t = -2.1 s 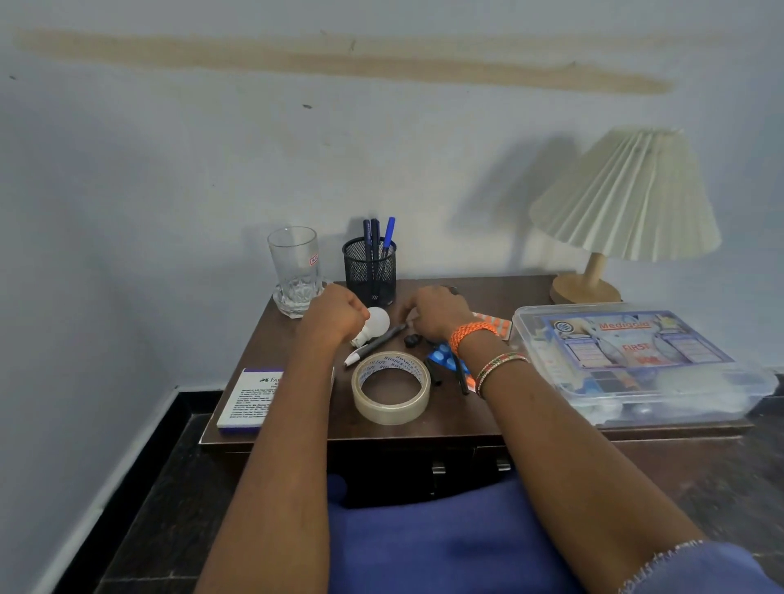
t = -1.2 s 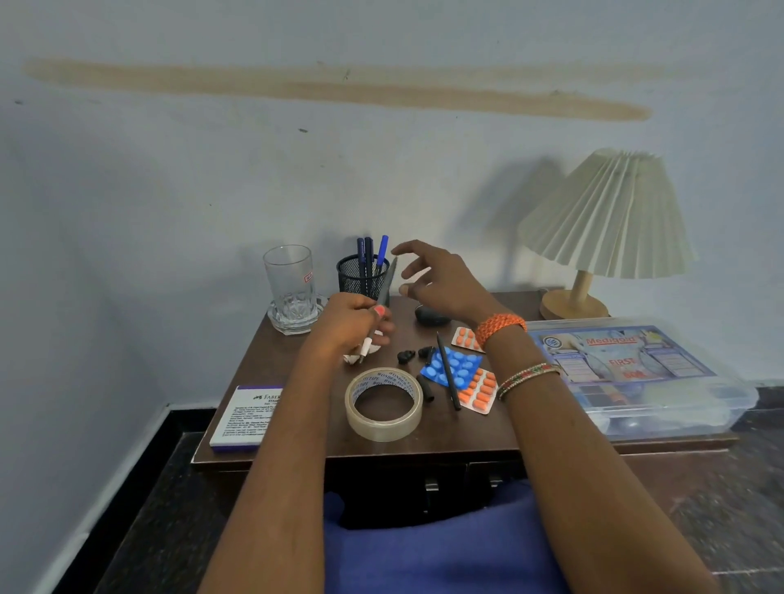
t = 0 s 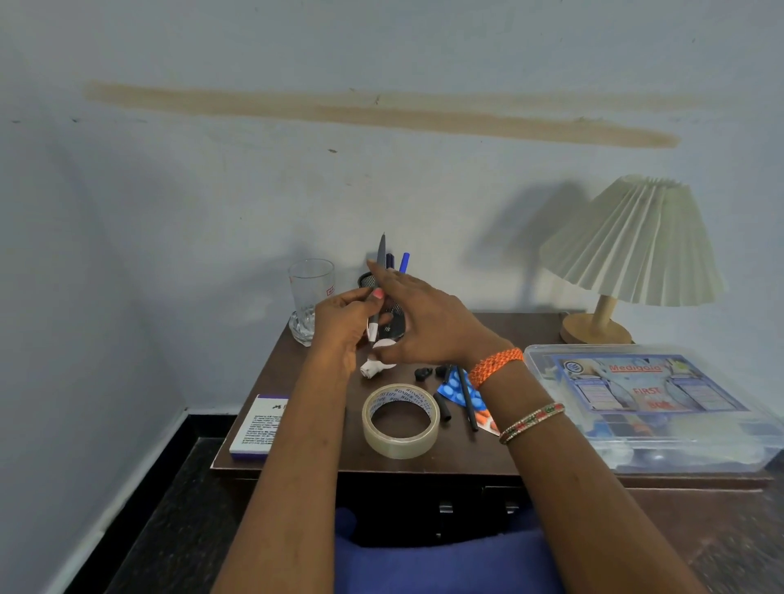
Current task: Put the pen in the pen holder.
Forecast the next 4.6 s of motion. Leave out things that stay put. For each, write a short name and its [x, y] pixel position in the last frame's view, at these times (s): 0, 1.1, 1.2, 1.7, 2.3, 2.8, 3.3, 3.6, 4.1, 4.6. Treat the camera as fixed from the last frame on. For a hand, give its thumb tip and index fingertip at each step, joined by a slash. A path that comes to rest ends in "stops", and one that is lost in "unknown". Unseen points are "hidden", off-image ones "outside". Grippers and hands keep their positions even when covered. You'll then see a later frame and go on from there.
grey pen: [377, 283] [397, 287] [396, 287] [396, 240] [374, 286] stops
black pen: [467, 398] [467, 398] [467, 398] [467, 398] [467, 398] [467, 398] [467, 398] [467, 398] [473, 389] [435, 327]
left hand: [382, 292]/[382, 287] [389, 306]/[388, 295] [386, 307]/[386, 295] [362, 287]/[344, 262] [330, 308]/[343, 295] [339, 307]/[352, 297] [368, 324]/[387, 322] [398, 335]/[416, 335] [441, 333]/[437, 341] [411, 333]/[421, 352]
right hand: [371, 345]/[370, 256] [412, 264]/[421, 247] [417, 264]/[426, 255] [409, 223]/[418, 217] [379, 256]/[373, 255] [395, 244]/[380, 233] [469, 311]/[476, 303] [455, 357]/[476, 347] [453, 351]/[474, 347] [444, 348]/[446, 357]

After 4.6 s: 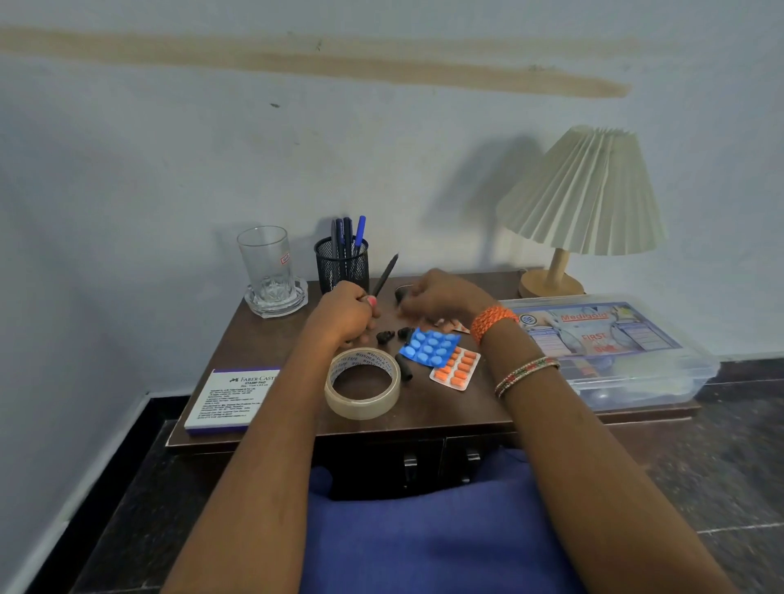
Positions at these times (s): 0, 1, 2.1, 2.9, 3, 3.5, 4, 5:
black pen: [381, 283] [384, 290] [390, 285] [396, 268] [399, 272] [393, 275] [382, 263] [355, 245]
black pen cap: [404, 369] hidden [413, 262] [412, 243] [415, 247] [407, 254] [404, 248] [376, 234]
left hand: [369, 296]/[380, 315] [369, 302]/[379, 315] [372, 296]/[384, 307] [379, 288]/[395, 302] [381, 290]/[395, 304] [370, 295]/[381, 298] [354, 278]/[358, 272] [310, 275]/[313, 254]
right hand: [403, 309]/[405, 318] [395, 371]/[400, 359] [418, 259]/[423, 251] [437, 256]/[421, 236] [441, 263]/[423, 241] [434, 270]/[416, 249] [408, 246]/[410, 239] [367, 226]/[368, 223]

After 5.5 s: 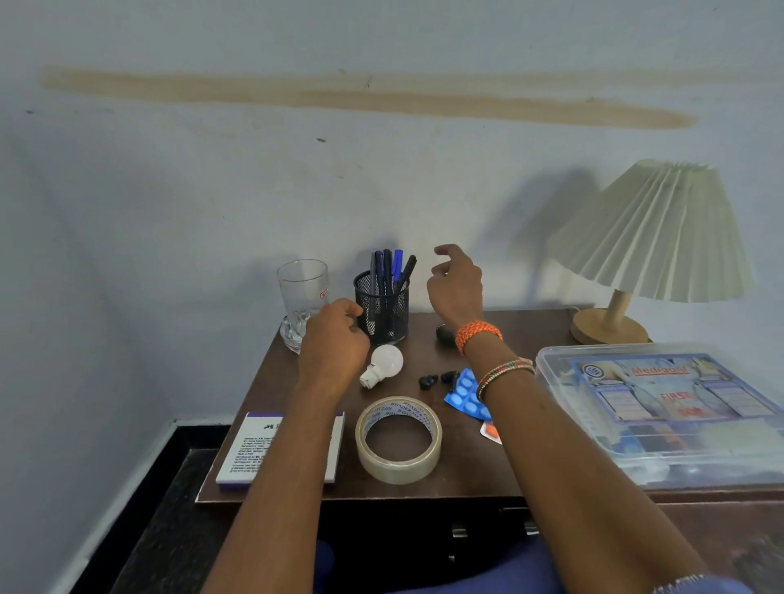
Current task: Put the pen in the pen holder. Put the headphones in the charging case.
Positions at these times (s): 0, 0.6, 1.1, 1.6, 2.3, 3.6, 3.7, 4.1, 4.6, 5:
black and yellow charging case: [446, 336] [446, 336] [449, 333] [420, 256] [403, 271] [407, 281] [410, 282] [412, 283] [402, 276] [404, 280]
black earbud: [448, 377] [448, 377] [448, 377] [448, 377] [448, 377] [448, 377] [448, 377] [448, 377] [450, 323] [454, 267]
left hand: [348, 326]/[358, 306] [400, 322]/[420, 304] [398, 329]/[419, 316] [408, 275]/[384, 240] [390, 276]/[376, 245] [392, 286]/[387, 256] [394, 286]/[389, 255] [400, 286]/[391, 256] [390, 282]/[381, 254] [397, 291]/[385, 267]
right hand: [441, 280]/[436, 252] [470, 307]/[460, 298] [452, 328]/[449, 307] [420, 254]/[429, 221] [424, 263]/[422, 242] [452, 333]/[448, 333] [450, 345]/[449, 342] [450, 368]/[454, 358] [455, 321]/[452, 323] [458, 264]/[462, 255]

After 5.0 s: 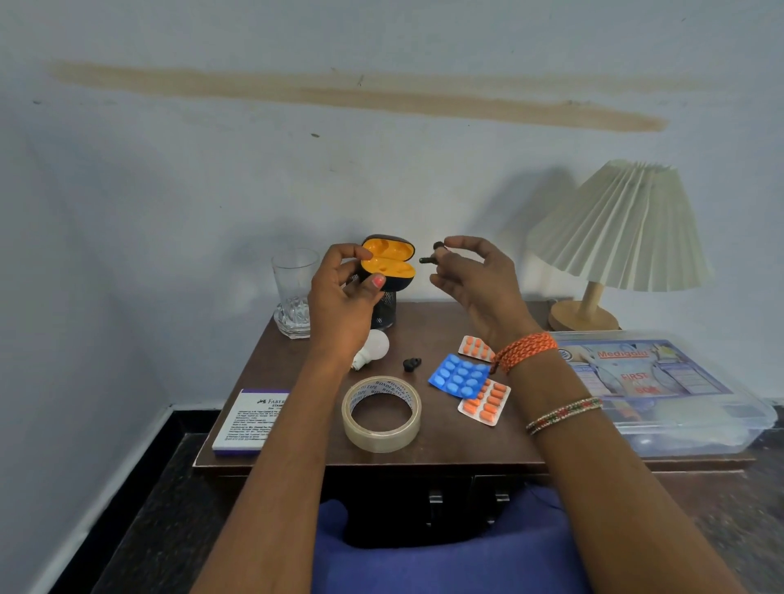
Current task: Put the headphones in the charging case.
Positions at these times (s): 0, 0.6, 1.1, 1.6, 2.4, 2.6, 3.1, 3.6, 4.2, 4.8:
black and yellow charging case: [387, 265] [392, 266] [385, 268] [393, 270] [390, 282] [392, 283] [386, 282] [403, 296] [406, 300] [394, 289]
black earbud: [434, 255] [414, 265] [408, 264] [414, 266] [409, 278] [410, 279] [402, 281] [429, 260] [403, 280] [387, 280]
left hand: [381, 276]/[371, 253] [387, 277]/[376, 252] [381, 276]/[370, 253] [387, 278]/[378, 257] [381, 280]/[374, 262] [382, 283]/[376, 264] [376, 281]/[369, 263] [388, 294]/[382, 273] [395, 294]/[384, 269] [383, 288]/[370, 264]
right hand: [439, 252]/[443, 244] [414, 249]/[418, 259] [419, 250]/[413, 263] [424, 250]/[423, 262] [419, 272]/[405, 261] [416, 277]/[406, 260] [414, 278]/[398, 268] [445, 260]/[424, 250] [410, 284]/[403, 263] [451, 285]/[417, 254]

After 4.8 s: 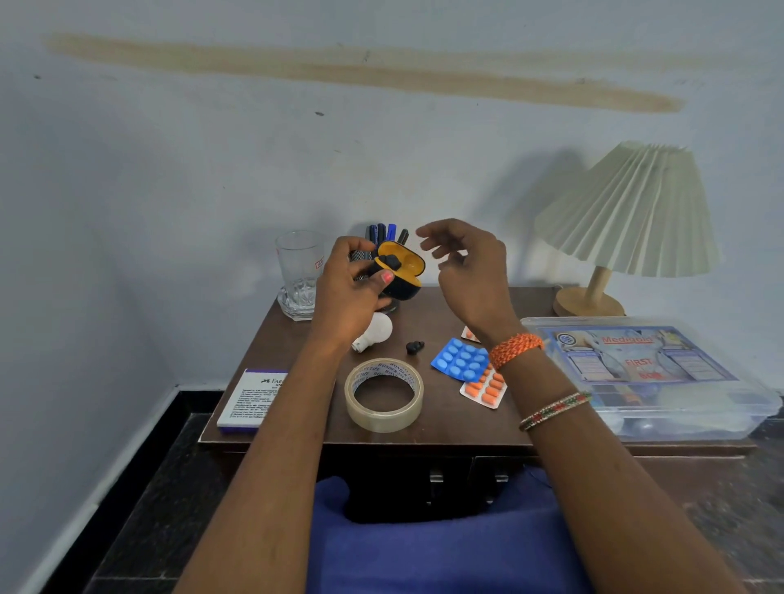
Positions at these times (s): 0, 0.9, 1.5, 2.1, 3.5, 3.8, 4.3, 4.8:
black and yellow charging case: [398, 271] [387, 276] [380, 268] [388, 266] [385, 259] [385, 256] [403, 271] [377, 264]
black earbud: [391, 261] [383, 267] [375, 260] [382, 258] [376, 251] [374, 248] [392, 261] hidden
black earbud: [415, 347] [415, 347] [413, 305] [410, 265] [400, 259] [399, 254] [417, 269] hidden
left hand: [387, 269]/[374, 245] [380, 274]/[366, 246] [372, 271]/[359, 243] [380, 268]/[367, 240] [375, 260]/[359, 235] [374, 259]/[359, 235] [389, 270]/[380, 247] [366, 260]/[350, 244]
right hand: [456, 267]/[422, 235] [423, 342]/[401, 329] [441, 276]/[444, 268] [423, 256]/[409, 252] [421, 262]/[397, 247] [438, 247]/[421, 228] [417, 250]/[411, 260] [413, 254]/[403, 248]

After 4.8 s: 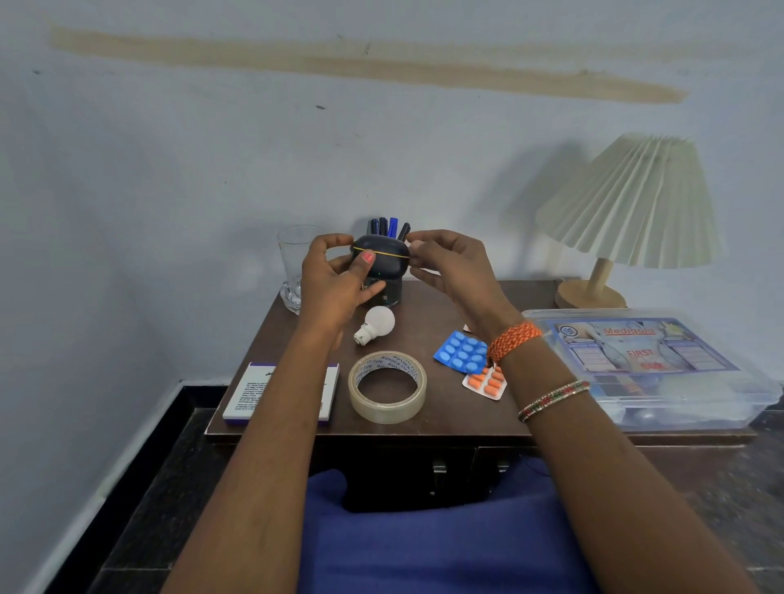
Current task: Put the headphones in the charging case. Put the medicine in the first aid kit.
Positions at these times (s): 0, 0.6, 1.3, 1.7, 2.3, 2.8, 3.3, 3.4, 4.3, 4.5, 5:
black and yellow charging case: [381, 256] [393, 270] [437, 257] [431, 281] [420, 289] [426, 291] stops
blue pill blister pack: [462, 353] [462, 353] [462, 353] [462, 353] [462, 353] [462, 353] [462, 352] [456, 347] [429, 335] [449, 338] [449, 338]
orange capsule blister pack: [485, 381] [485, 381] [485, 381] [485, 381] [485, 381] [485, 381] [489, 377] [489, 374] [443, 361] [451, 358] [451, 358]
left hand: [369, 253]/[353, 237] [386, 264]/[382, 247] [371, 285]/[348, 256] [388, 297]/[386, 270] [369, 287]/[384, 271] [372, 283]/[389, 265] [400, 295]/[422, 282] [402, 293]/[425, 283] [419, 305]/[440, 301] [443, 304]/[462, 297] [623, 435]/[646, 375]
right hand: [416, 246]/[406, 241] [383, 285]/[390, 251] [432, 278]/[439, 248] [426, 301]/[427, 273] [419, 303]/[415, 279] [434, 237]/[433, 205] [480, 357]/[479, 333] [477, 352]/[473, 330] [444, 341]/[444, 333] [492, 307]/[481, 299] [689, 353]/[681, 342]

